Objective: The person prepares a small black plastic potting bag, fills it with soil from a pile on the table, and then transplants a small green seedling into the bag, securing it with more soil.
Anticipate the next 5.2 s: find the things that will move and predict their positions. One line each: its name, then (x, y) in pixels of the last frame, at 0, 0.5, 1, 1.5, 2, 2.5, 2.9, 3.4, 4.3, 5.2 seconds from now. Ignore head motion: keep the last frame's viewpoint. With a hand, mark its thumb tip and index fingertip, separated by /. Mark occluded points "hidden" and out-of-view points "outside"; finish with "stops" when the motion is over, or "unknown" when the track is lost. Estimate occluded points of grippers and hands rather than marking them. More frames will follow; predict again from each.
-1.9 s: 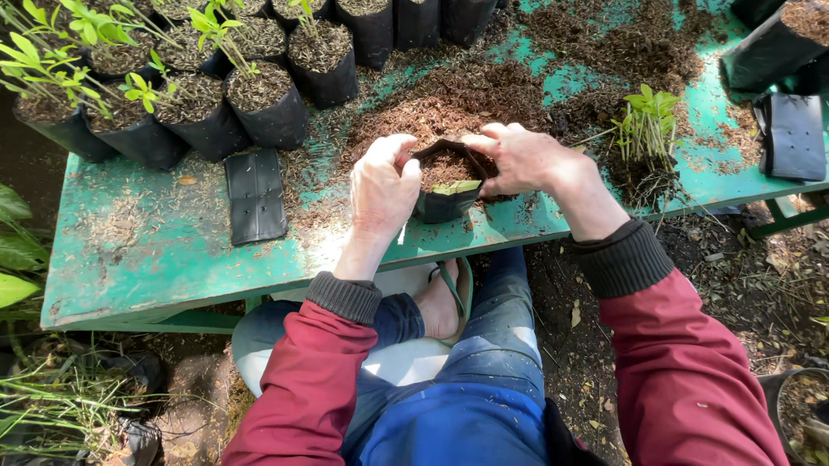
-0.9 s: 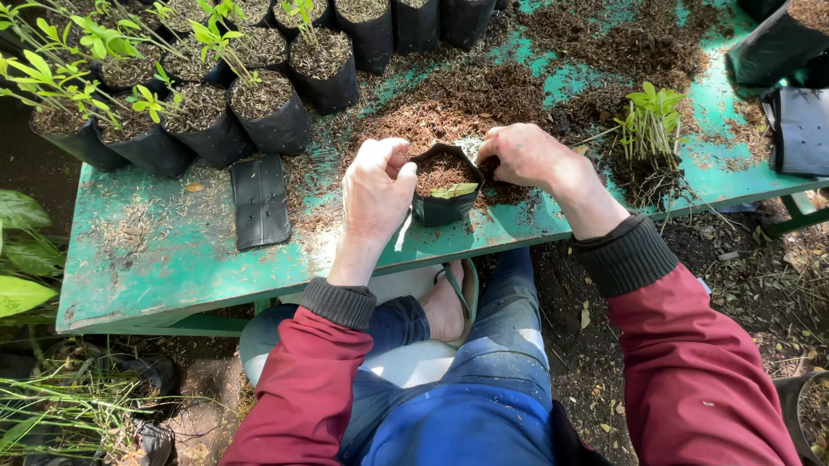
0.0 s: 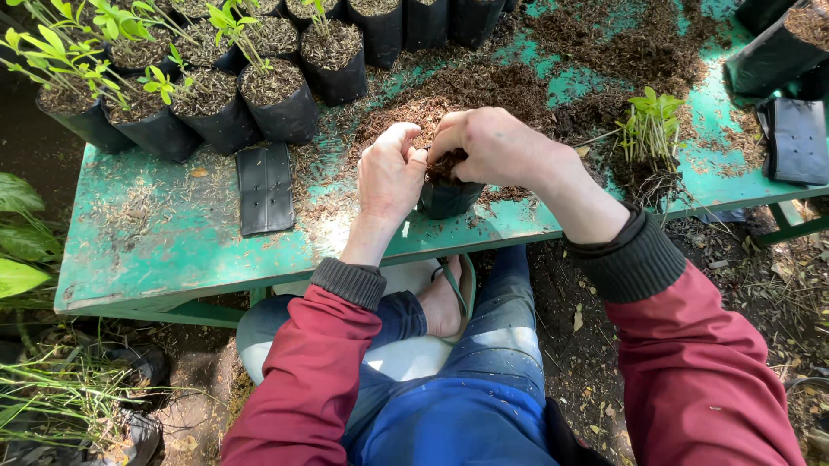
left hand: (417, 152)/(419, 131) (423, 154)/(428, 137) (413, 155)/(422, 139) (410, 161)/(416, 137) (409, 195)/(407, 161) (417, 214)/(397, 179) (424, 220)/(401, 183) (417, 212)/(396, 177) (393, 209)/(384, 171) (414, 159)/(433, 127)
right hand: (452, 173)/(423, 159) (450, 170)/(428, 161) (449, 167)/(427, 169) (439, 171)/(422, 185) (511, 180)/(494, 160) (477, 176)/(489, 142) (492, 173)/(477, 164) (470, 147)/(454, 116) (458, 172)/(434, 160) (457, 169)/(448, 174)

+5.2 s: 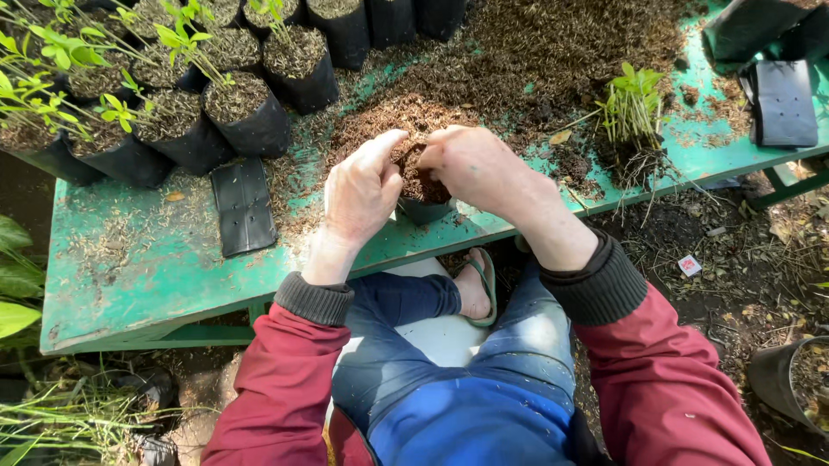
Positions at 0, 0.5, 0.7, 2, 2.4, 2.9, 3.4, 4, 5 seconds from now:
small black plastic potting bag: (424, 186) (423, 187) (425, 187) (423, 185) (430, 182) (441, 179) (447, 181) (432, 180) (446, 181)
left hand: (390, 161)/(406, 126) (398, 203)/(411, 195) (401, 207)/(408, 198) (399, 168)/(412, 139) (412, 156)/(409, 133) (423, 165)/(403, 138) (420, 175)/(412, 146) (432, 141)/(441, 142) (430, 153)/(430, 139)
right hand: (436, 166)/(427, 172) (457, 179)/(425, 184) (459, 171)/(420, 176) (424, 186)/(420, 192) (458, 158)/(461, 138) (442, 135)/(428, 127) (458, 143)/(438, 119) (439, 214)/(424, 175) (473, 208)/(452, 185)

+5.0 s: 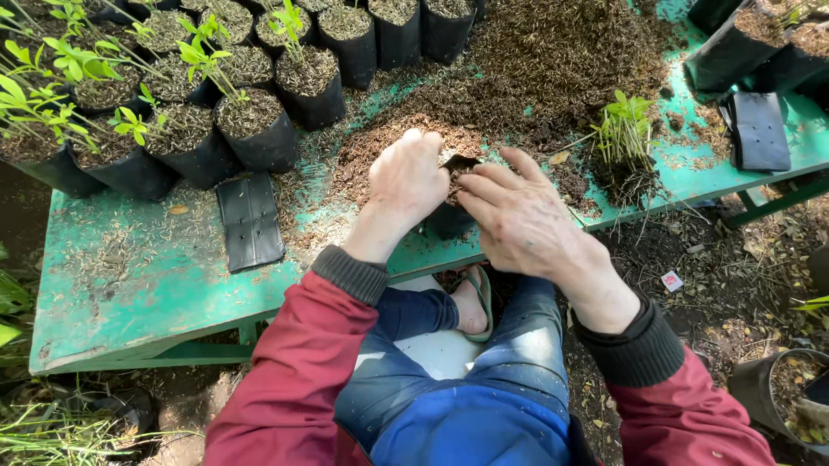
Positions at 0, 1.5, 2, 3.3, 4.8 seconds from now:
small black plastic potting bag: (452, 198) (442, 192) (435, 194) (438, 192) (409, 205)
left hand: (435, 171)/(435, 158) (447, 143)/(451, 148) (440, 152)/(451, 147) (418, 159)/(424, 158) (371, 174)/(377, 171)
right hand: (480, 224)/(459, 202) (442, 238)/(443, 189) (437, 217)/(436, 198) (461, 215)/(451, 202) (434, 161)/(436, 138)

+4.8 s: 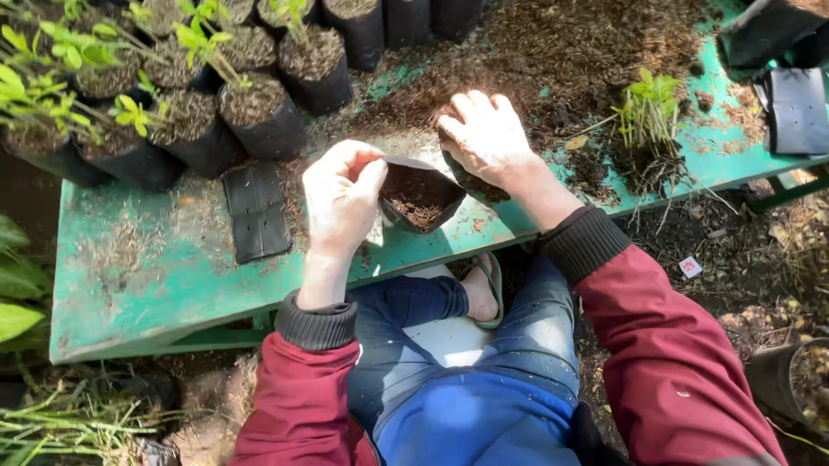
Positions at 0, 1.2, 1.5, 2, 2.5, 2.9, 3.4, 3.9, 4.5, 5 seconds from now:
small black plastic potting bag: (418, 195) (406, 179) stops
left hand: (378, 162)/(385, 159) (361, 165)/(367, 150) (372, 153)/(375, 129) (368, 161)/(384, 138) (372, 166)/(387, 141) (372, 176)/(388, 175) (378, 194)/(389, 165) (385, 206)/(393, 185) (390, 190)/(399, 190) (385, 177)/(384, 139)
right hand: (445, 147)/(447, 122) (452, 72)/(439, 73) (384, 84)/(375, 74) (391, 164)/(372, 130) (413, 170)/(383, 161) (427, 146)/(412, 144) (436, 147)/(416, 148) (430, 158)/(409, 168) (428, 176)/(402, 172) (449, 167)/(414, 177)

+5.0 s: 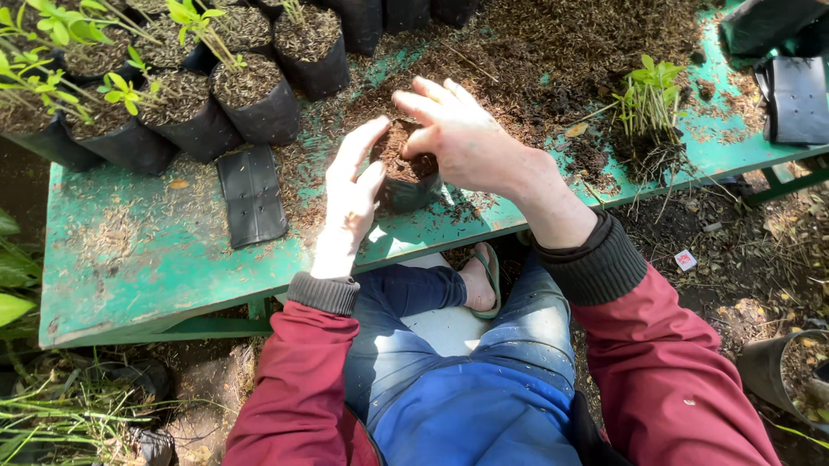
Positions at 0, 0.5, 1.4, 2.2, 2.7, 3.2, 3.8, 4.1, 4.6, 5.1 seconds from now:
leafy green seedling bunch: hidden hidden (662, 100) (653, 51) (524, 67) (522, 77) (749, 46) (783, 71) (575, 72) (474, 29)
left hand: (385, 162)/(384, 123) (411, 187)/(412, 149) (396, 193)/(387, 129) (381, 169)/(358, 121) (491, 105)/(504, 81) (506, 121)/(517, 116) (578, 98)/(584, 97) (629, 112)/(633, 90) (577, 100)/(576, 91) (478, 57)/(478, 59)
right hand: (449, 154)/(413, 163) (475, 138)/(470, 130) (655, 121)/(667, 121) (643, 64)/(651, 59) (530, 118)/(527, 111) (521, 132)/(523, 134) (701, 98)/(700, 102) (725, 127)/(731, 125) (547, 129)/(560, 129) (443, 95)/(448, 79)

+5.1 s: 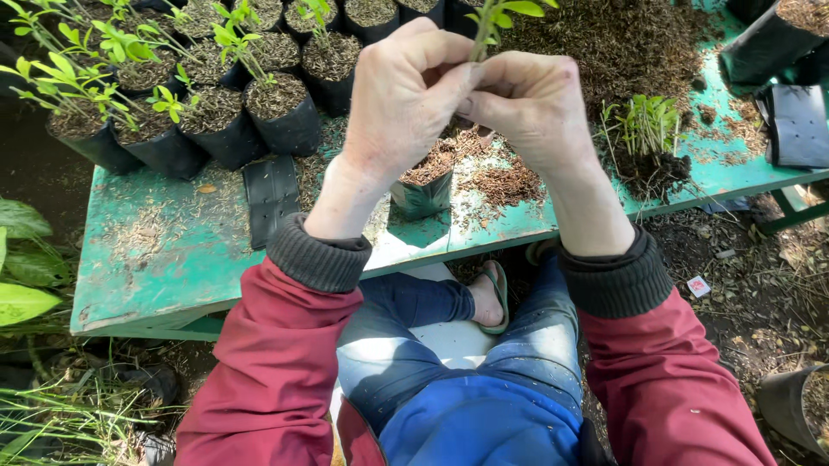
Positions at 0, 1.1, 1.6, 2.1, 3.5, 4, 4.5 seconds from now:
leafy green seedling bunch: (482, 41) (462, 43) (454, 68) (424, 88) (409, 113) (402, 120) (409, 109)
left hand: (485, 65)/(484, 67) (395, 163)/(426, 126) (398, 159)/(396, 158) (394, 160)/(407, 156) (399, 156)/(404, 157) (408, 145)/(412, 140) (408, 137)/(412, 132)
right hand: (454, 100)/(458, 86) (445, 56)/(470, 66) (431, 98)/(437, 85) (419, 128)/(418, 123) (409, 149)/(409, 145) stops

